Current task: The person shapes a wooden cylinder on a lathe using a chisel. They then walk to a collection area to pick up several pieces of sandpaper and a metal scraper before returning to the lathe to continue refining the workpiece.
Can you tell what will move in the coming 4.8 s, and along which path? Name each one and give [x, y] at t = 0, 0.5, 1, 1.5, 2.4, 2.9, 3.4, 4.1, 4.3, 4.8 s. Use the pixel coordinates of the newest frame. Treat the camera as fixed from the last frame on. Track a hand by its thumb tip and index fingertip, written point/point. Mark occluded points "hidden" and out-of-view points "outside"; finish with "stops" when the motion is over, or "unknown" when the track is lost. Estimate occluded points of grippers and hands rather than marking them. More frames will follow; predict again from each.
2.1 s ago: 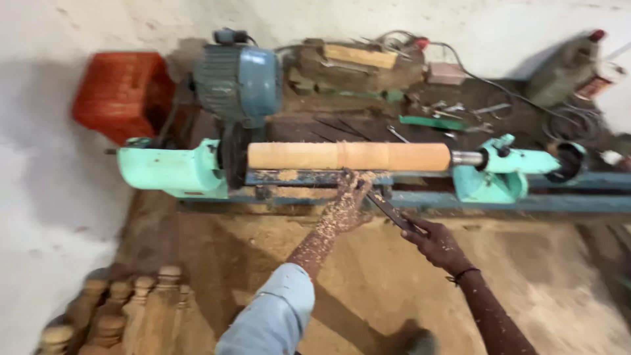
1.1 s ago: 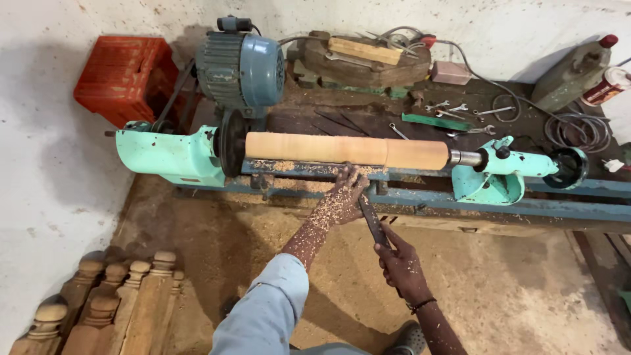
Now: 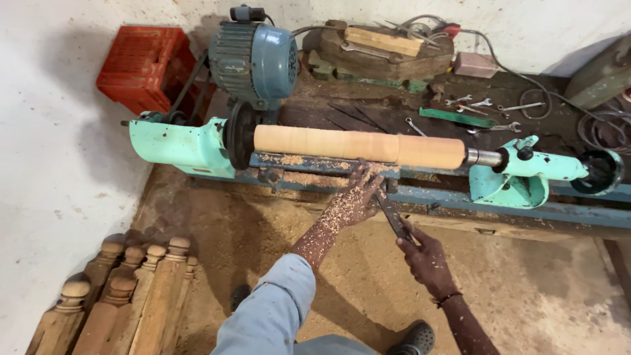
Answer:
long flat metal chisel: [397, 225] [398, 226] [381, 230] [369, 230] [395, 229] [420, 210] [408, 207] [367, 228] [375, 227] [400, 211]
left hand: [379, 211]/[381, 174] [379, 212]/[376, 173] [375, 215]/[376, 174] [366, 209]/[381, 176] [377, 213]/[385, 175] [382, 211]/[385, 171] [369, 211]/[369, 168] [360, 214]/[363, 173] [364, 211]/[364, 172] [367, 210]/[366, 167]
right hand: [399, 243]/[403, 221] [399, 241]/[402, 221] [378, 247]/[386, 227] [361, 249]/[374, 229] [393, 247]/[399, 223] [426, 223]/[422, 202] [413, 219]/[408, 200] [363, 244]/[373, 225] [370, 242]/[380, 222] [403, 226]/[403, 205]

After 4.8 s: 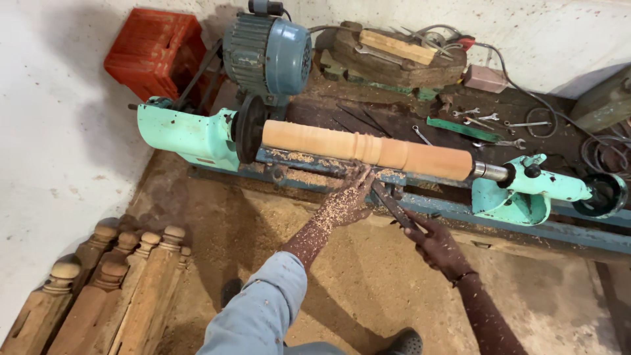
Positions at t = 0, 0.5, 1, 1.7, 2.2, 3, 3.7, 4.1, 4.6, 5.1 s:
long flat metal chisel: [402, 218] [403, 213] [376, 234] [382, 232] [412, 217] [395, 232] [414, 221] [420, 214] [397, 237] [401, 236]
left hand: [370, 214]/[371, 171] [370, 214]/[370, 172] [366, 216]/[372, 177] [367, 213]/[377, 174] [370, 212]/[378, 171] [376, 218]/[381, 178] [378, 217]/[387, 175] [376, 214]/[382, 173] [379, 222]/[390, 181] [380, 222]/[391, 180]
right hand: [405, 233]/[407, 212] [410, 228]/[407, 206] [371, 251]/[382, 230] [378, 251]/[388, 228] [417, 232]/[415, 211] [397, 250]/[401, 229] [421, 237]/[420, 218] [428, 224]/[424, 205] [397, 255]/[403, 232] [401, 255]/[408, 232]

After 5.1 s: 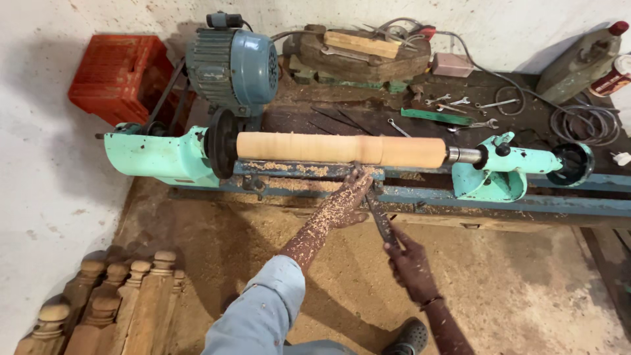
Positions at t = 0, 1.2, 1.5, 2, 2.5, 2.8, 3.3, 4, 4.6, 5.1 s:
long flat metal chisel: [385, 229] [380, 234] [391, 234] [412, 223] [420, 207] [414, 210] [387, 229] [385, 241] stops
left hand: [364, 219]/[368, 176] [372, 216]/[386, 180] [375, 218]/[389, 180] [384, 217]/[388, 177] [380, 214]/[381, 174] [373, 213]/[372, 173] [371, 217]/[372, 176] [313, 196]/[324, 203] [334, 195]/[317, 183] [338, 203]/[320, 192]
right hand: [386, 248]/[390, 224] [374, 248]/[386, 229] [385, 248]/[394, 229] [417, 239]/[418, 218] [429, 219]/[425, 202] [418, 220]/[414, 201] [387, 247]/[390, 225] [382, 259]/[388, 237] [380, 258]/[387, 235] [378, 256]/[384, 235]

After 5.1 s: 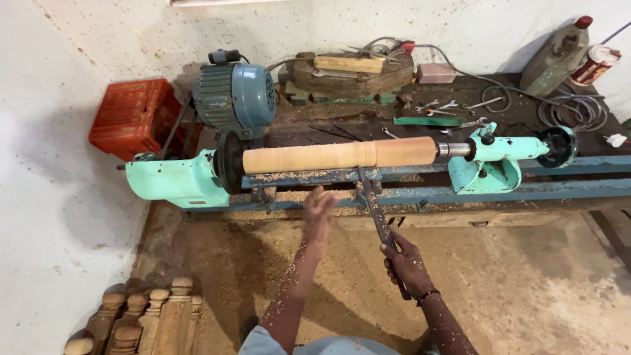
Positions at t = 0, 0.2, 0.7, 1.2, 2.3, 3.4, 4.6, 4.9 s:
left hand: [340, 201]/[323, 194] [349, 208]/[321, 192] [323, 220]/[317, 228] [341, 211]/[303, 200] [348, 208]/[348, 202] [377, 210]/[380, 175] stops
right hand: [383, 247]/[387, 229] [383, 247]/[386, 229] [383, 250]/[386, 233] [384, 251]/[386, 235] [385, 257]/[388, 228] [393, 243]/[397, 222] [395, 241]/[399, 222] [379, 241]/[387, 223]

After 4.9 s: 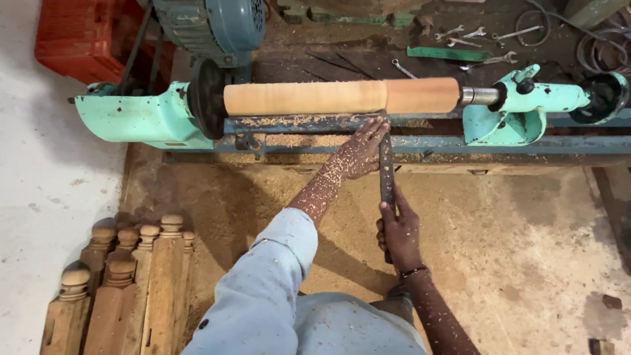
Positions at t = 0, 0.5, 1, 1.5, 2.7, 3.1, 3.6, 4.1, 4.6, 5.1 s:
long flat metal chisel: [387, 187] [386, 186] [411, 181] [413, 178] [413, 176] [425, 168] [422, 172] [391, 186] [412, 178] [420, 164]
left hand: [383, 166]/[385, 122] [380, 167]/[384, 122] [385, 165]/[385, 123] [384, 167]/[383, 123] [384, 168]/[381, 124] [383, 162]/[381, 124] [383, 167]/[376, 124] stops
right hand: [382, 205]/[393, 183] [379, 205]/[391, 184] [417, 203]/[419, 177] [423, 199]/[423, 175] [420, 198]/[421, 174] [435, 186]/[431, 162] [431, 187]/[428, 165] [390, 205]/[399, 184] [420, 197]/[419, 176] [432, 180]/[428, 158]

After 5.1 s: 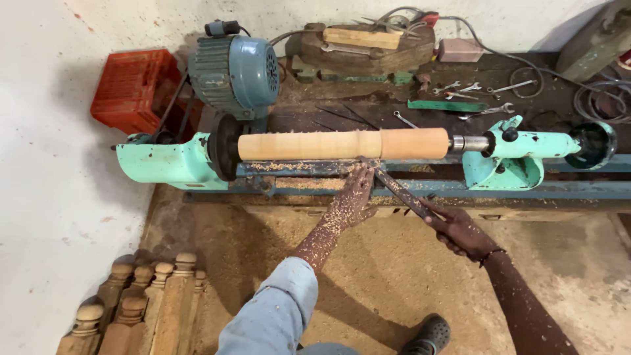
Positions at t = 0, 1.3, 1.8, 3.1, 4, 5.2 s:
long flat metal chisel: [415, 205] [412, 207] [386, 224] [388, 223] [412, 211] [404, 218]
right hand: [425, 219]/[422, 199] [420, 219]/[417, 199] [387, 243]/[392, 223] [389, 241]/[394, 221] [422, 225]/[419, 205] [409, 234]/[409, 214]

